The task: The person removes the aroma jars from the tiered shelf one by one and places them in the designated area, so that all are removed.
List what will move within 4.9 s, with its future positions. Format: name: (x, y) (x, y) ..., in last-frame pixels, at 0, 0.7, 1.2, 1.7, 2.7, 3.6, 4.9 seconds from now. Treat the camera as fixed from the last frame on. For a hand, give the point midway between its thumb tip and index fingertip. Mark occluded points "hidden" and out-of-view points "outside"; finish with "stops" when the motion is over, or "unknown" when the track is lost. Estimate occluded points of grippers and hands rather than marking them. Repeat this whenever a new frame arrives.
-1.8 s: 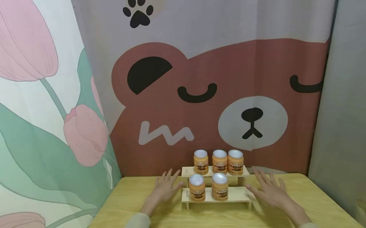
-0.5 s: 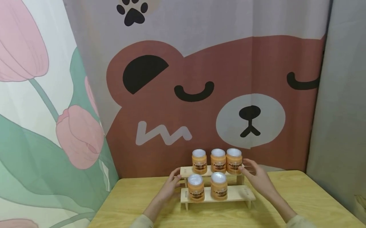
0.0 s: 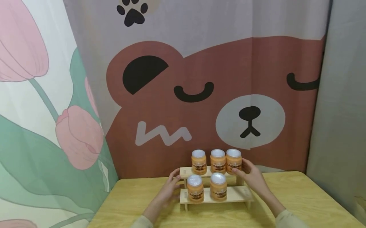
orange aroma jar: (233, 162) (234, 162) (239, 161) (249, 161) (274, 168) (293, 176) (294, 180)
right hand: (238, 163) (237, 163) (242, 161) (252, 160) (276, 169) (296, 176) (297, 176)

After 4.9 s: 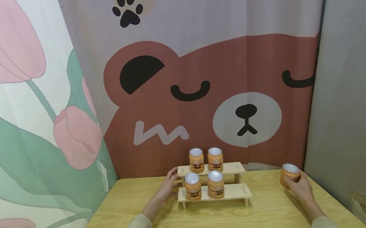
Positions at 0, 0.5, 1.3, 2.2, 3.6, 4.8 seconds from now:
right hand: (294, 173) (296, 163) (277, 152) (240, 158) (222, 162) (219, 159)

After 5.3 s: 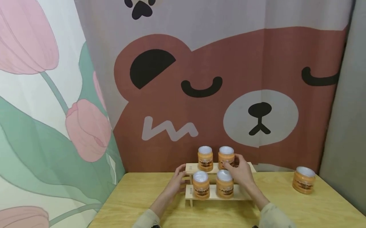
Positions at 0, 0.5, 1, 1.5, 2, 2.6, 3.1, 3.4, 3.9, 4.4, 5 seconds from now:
orange aroma jar: (226, 158) (227, 156) (232, 154) (238, 154) (243, 154) (254, 154) (265, 157) (271, 160) (278, 168) (281, 173) (280, 176)
right hand: (230, 158) (231, 156) (236, 154) (241, 153) (248, 153) (260, 153) (270, 157) (276, 160) (283, 169) (283, 174) (283, 177)

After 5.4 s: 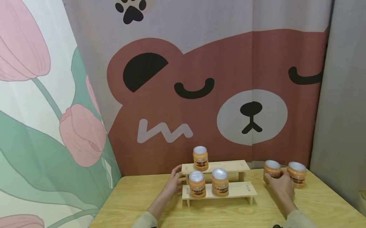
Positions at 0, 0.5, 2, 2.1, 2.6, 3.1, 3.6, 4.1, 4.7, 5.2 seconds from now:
right hand: (276, 173) (277, 172) (272, 152) (269, 149) (247, 143) (221, 149) (208, 153) (205, 155) (201, 156) (201, 156)

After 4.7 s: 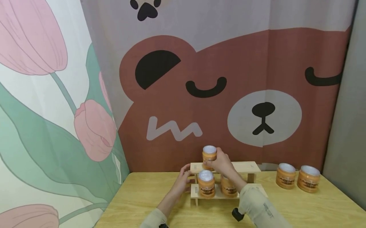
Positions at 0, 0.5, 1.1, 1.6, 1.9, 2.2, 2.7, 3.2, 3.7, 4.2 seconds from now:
orange aroma jar: (209, 158) (210, 158) (211, 154) (225, 152) (232, 154) (242, 157) (256, 162) (267, 167) (275, 171) (283, 178)
right hand: (211, 156) (211, 156) (213, 153) (226, 150) (234, 152) (243, 155) (257, 160) (270, 165) (278, 169) (283, 176)

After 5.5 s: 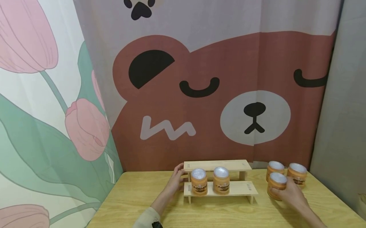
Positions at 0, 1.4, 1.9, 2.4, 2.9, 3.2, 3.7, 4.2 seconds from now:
orange aroma jar: (277, 186) (295, 187) stops
right hand: (279, 185) (297, 185) (302, 183) unknown

